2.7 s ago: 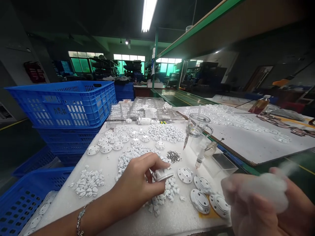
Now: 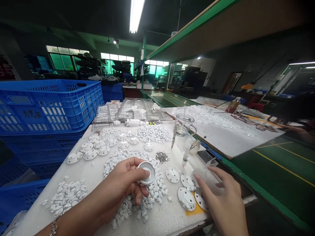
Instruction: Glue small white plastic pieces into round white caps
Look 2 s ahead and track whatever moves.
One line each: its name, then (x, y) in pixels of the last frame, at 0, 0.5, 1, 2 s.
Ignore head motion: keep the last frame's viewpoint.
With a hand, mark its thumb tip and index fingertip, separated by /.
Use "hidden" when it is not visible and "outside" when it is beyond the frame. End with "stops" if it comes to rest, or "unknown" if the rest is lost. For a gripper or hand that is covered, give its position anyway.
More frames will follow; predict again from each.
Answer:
translucent glue squeeze bottle: (209, 180) (200, 175) stops
thin metal pick: hidden (199, 139) (205, 139) (220, 139)
right hand: (200, 175)/(209, 168) (200, 138)/(202, 139) (238, 175)/(233, 170) (243, 140)/(239, 138)

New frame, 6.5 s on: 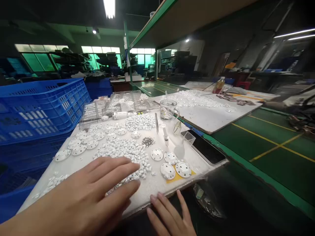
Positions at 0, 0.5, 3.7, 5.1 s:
round white cap: (168, 171) (165, 170) (160, 164) (143, 168)
right hand: (156, 222)/(146, 210) (168, 177)/(170, 166) (160, 164)/(158, 158) (149, 167)/(146, 166)

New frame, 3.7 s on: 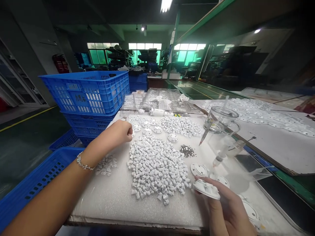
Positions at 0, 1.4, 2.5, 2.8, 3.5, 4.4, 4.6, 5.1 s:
translucent glue squeeze bottle: (239, 181) (239, 181) (244, 187) (312, 226) (246, 174) (220, 175) (219, 174) (215, 174)
round white cap: (206, 189) (188, 186) (181, 179) (173, 163) (167, 154) stops
left hand: (127, 137)/(130, 139) (191, 198)/(195, 181) (183, 184)/(187, 169) (181, 165)/(173, 158) (171, 154)/(163, 150) stops
right hand: (210, 191)/(204, 180) (197, 188)/(197, 188) (230, 179)/(241, 180) (269, 195)/(277, 199) (251, 167)/(268, 172) (218, 166)/(232, 170) (216, 166)/(230, 171) (214, 167)/(229, 171)

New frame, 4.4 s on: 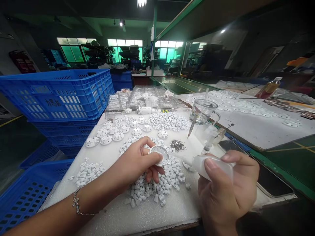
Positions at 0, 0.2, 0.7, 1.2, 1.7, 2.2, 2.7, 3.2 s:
translucent glue squeeze bottle: (212, 168) (210, 167) (208, 169) (225, 172) (236, 174) (233, 172) stops
round white cap: (159, 156) (159, 156) (159, 155) (158, 155) (157, 154) (158, 156) (159, 157) (162, 162)
thin metal pick: (228, 128) (228, 128) (228, 128) (228, 128) (228, 128) (229, 129) (212, 140) (180, 161)
left hand: (163, 156)/(156, 151) (163, 155)/(155, 151) (163, 155)/(156, 150) (163, 155)/(156, 151) (164, 155)/(155, 152) (164, 156)/(155, 153) (165, 157)/(157, 156) (166, 163)/(160, 160)

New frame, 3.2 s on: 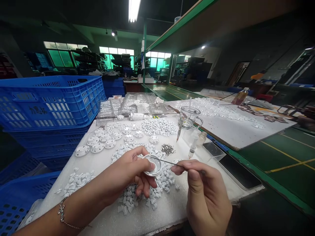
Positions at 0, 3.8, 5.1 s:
round white cap: (152, 165) hidden (161, 180)
thin metal pick: (166, 162) (206, 131) (206, 131)
left hand: (156, 165)/(150, 163) (142, 153)/(144, 154) (166, 177)/(160, 175)

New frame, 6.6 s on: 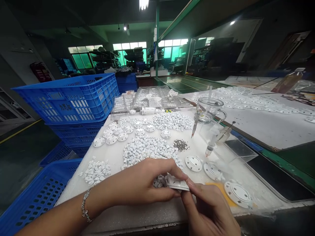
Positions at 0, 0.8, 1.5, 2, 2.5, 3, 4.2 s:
translucent glue squeeze bottle: (229, 169) (229, 169) (229, 169) (235, 174) (253, 181) (237, 168) (199, 146)
round white cap: (178, 184) (182, 191) (177, 180) (175, 177) (173, 173) (162, 156) (158, 151)
left hand: (180, 199)/(187, 186) (188, 191)/(185, 190) (170, 185)/(181, 180) (170, 182)/(173, 178) (178, 176)/(169, 170) (166, 158)/(160, 148) (161, 153)/(154, 144)
right hand: (188, 186)/(187, 186) (187, 191)/(187, 192) (210, 192)/(224, 181) (230, 174)/(224, 162) (241, 178)/(245, 169) (223, 164)/(239, 157) (197, 138)/(202, 136)

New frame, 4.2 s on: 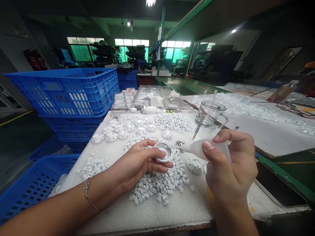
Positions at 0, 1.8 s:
round white cap: (162, 152) (177, 171)
left hand: (166, 154)/(158, 144) (184, 175)/(175, 165)

